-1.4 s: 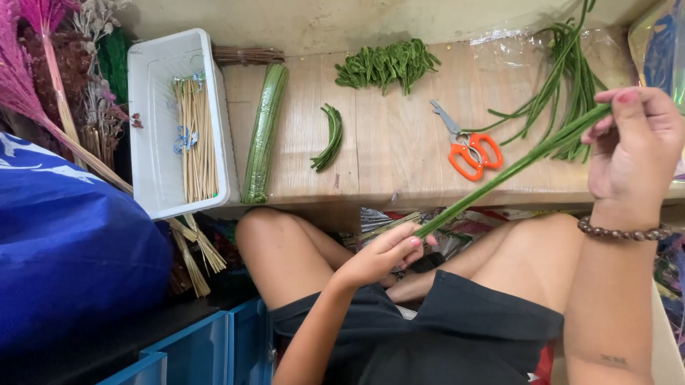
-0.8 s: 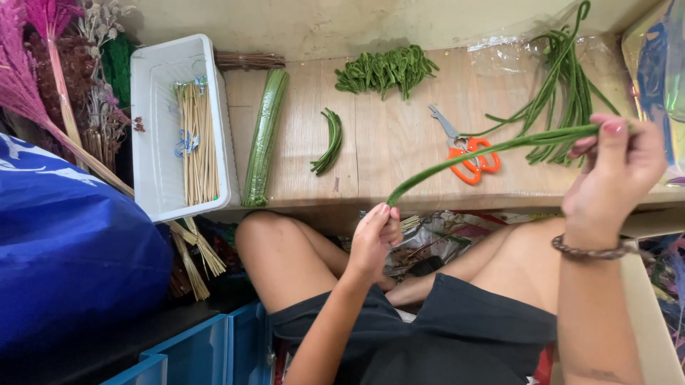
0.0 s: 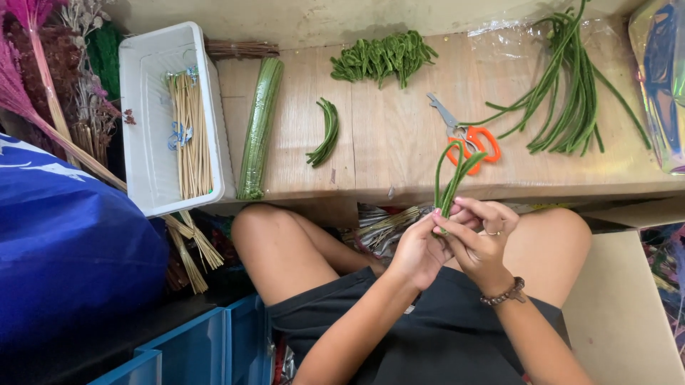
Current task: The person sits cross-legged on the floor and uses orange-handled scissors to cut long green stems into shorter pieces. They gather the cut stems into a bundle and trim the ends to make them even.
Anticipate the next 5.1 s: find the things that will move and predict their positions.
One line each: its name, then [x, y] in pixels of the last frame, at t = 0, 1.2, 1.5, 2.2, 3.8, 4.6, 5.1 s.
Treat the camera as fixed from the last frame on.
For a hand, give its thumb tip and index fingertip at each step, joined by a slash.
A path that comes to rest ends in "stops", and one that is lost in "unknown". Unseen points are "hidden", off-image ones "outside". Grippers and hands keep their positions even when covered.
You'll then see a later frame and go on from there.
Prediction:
orange-handled scissors: [463, 137] [471, 147] [460, 243] [454, 255] [526, 218] [478, 175] [430, 146]
bunch of long green stems: [452, 180] [416, 164] [405, 151] [417, 149] [395, 191] [323, 130] hidden
left hand: [442, 208]/[461, 205] [405, 199]/[411, 198] [390, 184]/[401, 190] [395, 183]/[405, 189] [364, 213]/[373, 212] [319, 154]/[308, 140] [326, 180]/[305, 153]
right hand: [442, 225]/[438, 218] [471, 179]/[488, 164] [481, 258]/[435, 269] [492, 253]/[412, 268] [529, 209]/[533, 214] [466, 195]/[490, 183] [470, 118]/[494, 115]

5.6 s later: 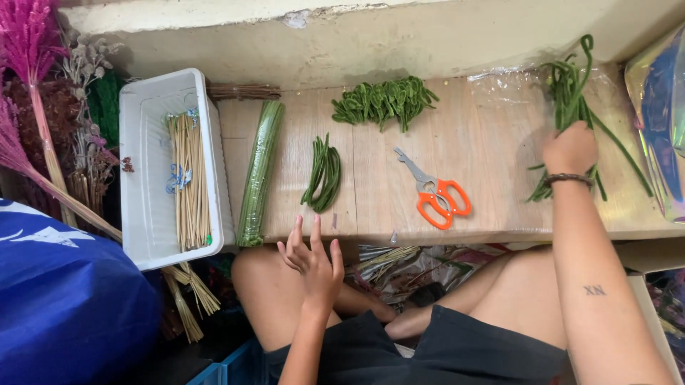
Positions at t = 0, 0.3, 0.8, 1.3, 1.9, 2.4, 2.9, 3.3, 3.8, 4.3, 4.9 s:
bunch of long green stems: [573, 112] [628, 101] [449, 209] [422, 226] [443, 255] [448, 258] [466, 279] [468, 291] [460, 307] [443, 328] [459, 300]
left hand: [334, 241]/[317, 219] [340, 240]/[324, 217] [444, 207]/[426, 174] [417, 197]/[434, 181] [437, 253]/[442, 256] [444, 263]/[451, 263] [473, 289]/[483, 303] [481, 299]/[487, 322] [472, 319]/[487, 339] [469, 328]/[487, 347] [458, 313]/[460, 332]
right hand: [560, 133]/[569, 137] [626, 118]/[626, 123] [467, 227]/[470, 224] [439, 273]/[434, 268] [467, 250]/[464, 242] [484, 247]/[480, 247] [482, 267]/[479, 268] [486, 281]/[482, 275] [485, 284]/[495, 294] [484, 287]/[490, 293] [477, 282]/[466, 263]

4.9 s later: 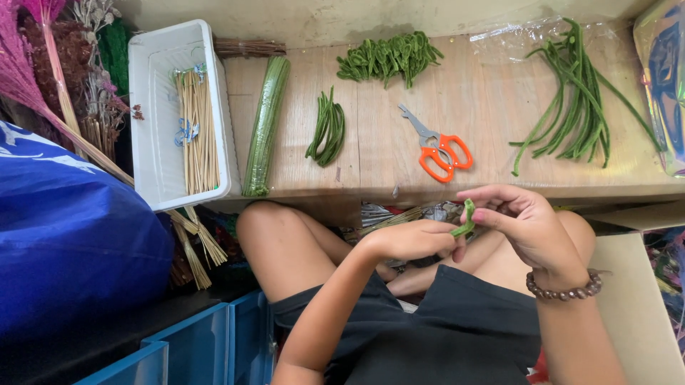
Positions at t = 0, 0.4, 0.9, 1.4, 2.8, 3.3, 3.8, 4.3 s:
orange-handled scissors: [436, 144] [436, 144] [436, 144] [436, 144] [436, 144] [433, 146] [450, 211] [437, 221]
bunch of long green stems: [455, 232] [422, 225] [468, 195] [510, 167] [436, 207] [392, 181] [394, 163] [407, 168]
left hand: [454, 242]/[455, 261] [448, 222]/[445, 233] [423, 218]/[438, 232] [417, 227]/[421, 248] [434, 222]/[447, 222] [399, 204]/[408, 202] [386, 193]/[392, 197] [389, 197]/[389, 198]
right hand: [473, 214]/[463, 198] [459, 207]/[455, 198] [539, 153]/[531, 154] [592, 109]/[587, 114] [443, 238]/[435, 241] [437, 168]/[459, 153] [448, 239]/[435, 223] [478, 217]/[411, 238]

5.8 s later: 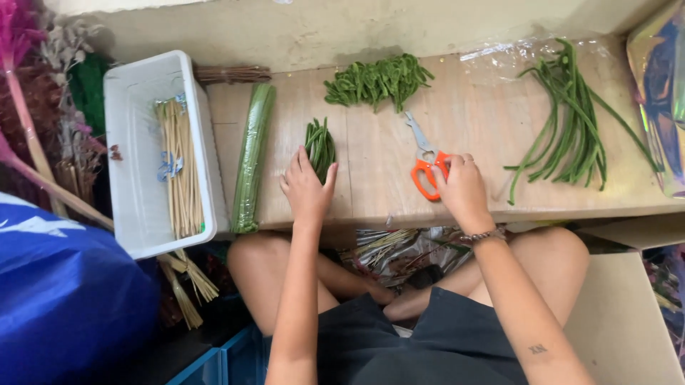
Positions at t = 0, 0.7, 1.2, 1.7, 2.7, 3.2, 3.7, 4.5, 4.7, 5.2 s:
bunch of long green stems: hidden [553, 112] [466, 173] [410, 237] [386, 244] [361, 220] [404, 222] [440, 227] [442, 235] [427, 252]
left hand: [334, 165]/[301, 148] [332, 173]/[295, 153] [414, 179]/[412, 151] [363, 177]/[387, 179] [333, 175]/[347, 192] [382, 195]/[392, 180] [414, 200]/[416, 194] [443, 209]/[446, 198] [443, 209]/[449, 200] [416, 206]/[425, 203]
right hand: [436, 167]/[455, 165] [555, 116]/[556, 123] [477, 189]/[478, 188] [441, 257]/[435, 252] [427, 276]/[427, 253] [474, 148]/[479, 146] [450, 210]/[453, 203] [436, 218]/[437, 222] [433, 224]/[438, 230] [419, 232]/[424, 230]

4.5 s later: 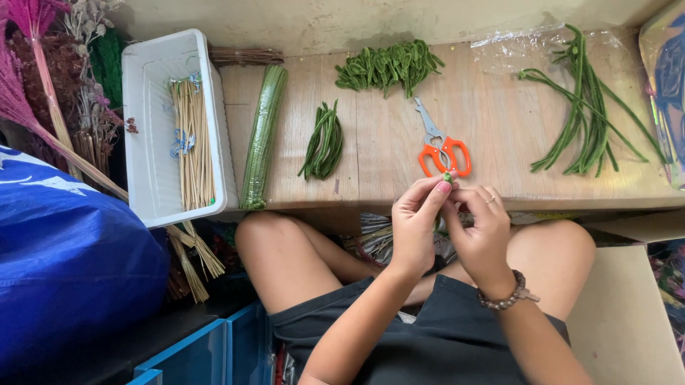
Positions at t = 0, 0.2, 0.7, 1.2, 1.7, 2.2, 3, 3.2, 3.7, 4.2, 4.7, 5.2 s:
bunch of long green stems: [445, 203] [446, 210] [431, 231] [421, 217] [418, 214] [423, 217] [433, 230] [432, 235] [434, 246] [436, 243] [435, 238] [428, 224]
left hand: [448, 184]/[452, 175] [449, 184]/[455, 175] [422, 183]/[431, 181] [396, 168]/[412, 174] [395, 172]/[410, 179] [405, 169]/[423, 172] [407, 175]/[425, 171] [409, 176]/[429, 170] [420, 182]/[433, 179] [425, 181]/[440, 172] [414, 175]/[429, 177] [404, 167]/[420, 172]
right hand: [441, 195]/[442, 198] [438, 201]/[443, 207] [424, 212]/[429, 211] [425, 239]/[417, 239] [575, 109]/[583, 103] [583, 88]/[590, 92] [441, 246]/[444, 249] [436, 253]/[440, 256] [437, 262]/[435, 268] [443, 260]/[442, 264] [437, 255]/[440, 256] [433, 253]/[431, 243]

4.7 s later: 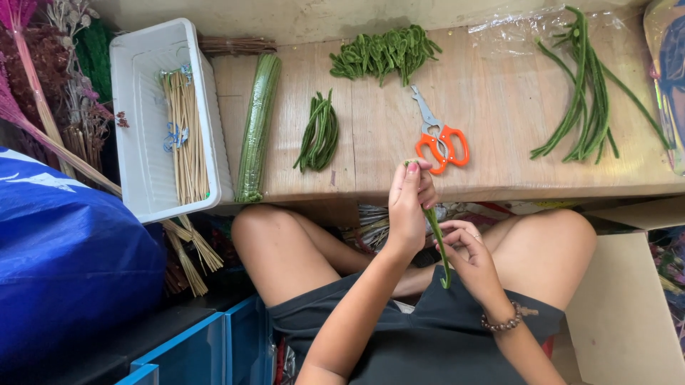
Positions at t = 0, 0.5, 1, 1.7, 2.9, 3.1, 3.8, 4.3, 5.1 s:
bunch of long green stems: [436, 228] [428, 214] [418, 204] [409, 224] [435, 216] [433, 222] [432, 211] [437, 201] [437, 201]
left hand: [413, 165]/[428, 166] [403, 157]/[420, 161] [381, 159]/[396, 174] [397, 167]/[410, 176] [352, 166]/[400, 168] [360, 162]/[396, 182] [426, 184]/[424, 173] [428, 186]/[434, 181] [434, 179]/[446, 188]
right hand: [437, 245]/[440, 246] [433, 243]/[431, 233] [482, 190]/[473, 182] [566, 123]/[564, 130] [467, 254]/[473, 255] [456, 266]/[464, 265] [438, 218]/[445, 220] [443, 213]/[446, 218] [439, 211]/[443, 212]

